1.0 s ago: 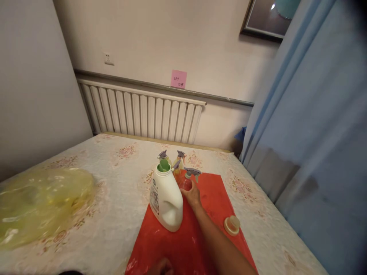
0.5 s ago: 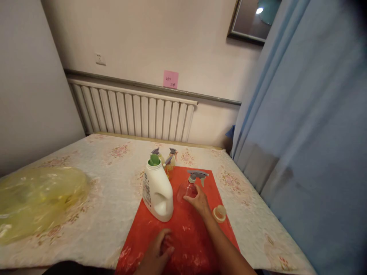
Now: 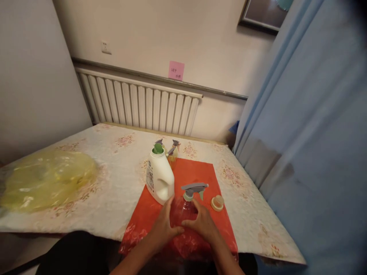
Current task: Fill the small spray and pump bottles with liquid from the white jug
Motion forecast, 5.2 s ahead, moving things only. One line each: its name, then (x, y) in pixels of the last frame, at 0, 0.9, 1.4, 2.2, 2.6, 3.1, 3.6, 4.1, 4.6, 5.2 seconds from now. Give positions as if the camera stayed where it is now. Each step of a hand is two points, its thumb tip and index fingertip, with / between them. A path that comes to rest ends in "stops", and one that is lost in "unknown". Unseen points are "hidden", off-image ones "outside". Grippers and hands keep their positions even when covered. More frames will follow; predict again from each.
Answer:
white detergent jug with green spout: (159, 176) (159, 176) (159, 176) (159, 176) (159, 176) (159, 176) (160, 179) (158, 177) (152, 173) (166, 172)
clear pink spray bottle body: (185, 213) (173, 219) (170, 222) (154, 217) (142, 203) (135, 182) (130, 179) (124, 177) (119, 176) (136, 183)
grey trigger spray head with tube: (193, 189) (191, 197) (201, 190) (206, 172) (181, 172) hidden hidden hidden hidden hidden
left hand: (185, 228)/(174, 196) (173, 234)/(169, 206) (172, 236)/(167, 207) (157, 226)/(150, 203) (147, 208)/(138, 192) (139, 185)/(130, 176) (133, 185)/(125, 175) (127, 181)/(119, 174) (123, 180)/(113, 174) (138, 190)/(133, 176)
right hand: (184, 222)/(185, 200) (181, 206)/(180, 201) (191, 199)/(191, 195) (198, 177)/(199, 177) (175, 176)/(177, 176) unknown

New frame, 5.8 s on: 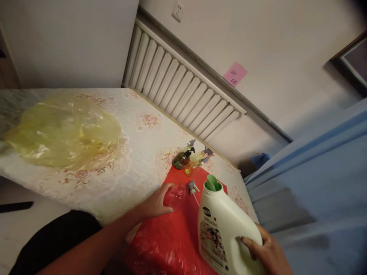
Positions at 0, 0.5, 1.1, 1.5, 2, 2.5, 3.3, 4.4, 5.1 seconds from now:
white detergent jug with green spout: (225, 231) (225, 238) (225, 242) (223, 240) (222, 240) (224, 238) stops
right hand: (240, 235)/(239, 231) (238, 243)/(240, 243) (235, 243)/(241, 246) (230, 240)/(237, 241) (229, 238)/(236, 239) (232, 236)/(237, 236) (232, 235)/(236, 234) stops

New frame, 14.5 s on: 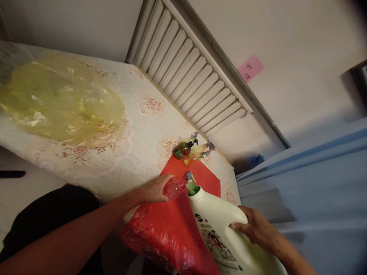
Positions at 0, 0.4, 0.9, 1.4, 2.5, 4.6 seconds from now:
white detergent jug with green spout: (223, 227) (223, 227) (223, 227) (223, 227) (223, 227) (211, 196)
right hand: (229, 223)/(230, 222) (229, 223)/(230, 221) (229, 223)/(230, 221) (229, 223)/(230, 221) (229, 223)/(230, 220) (222, 205)/(224, 208)

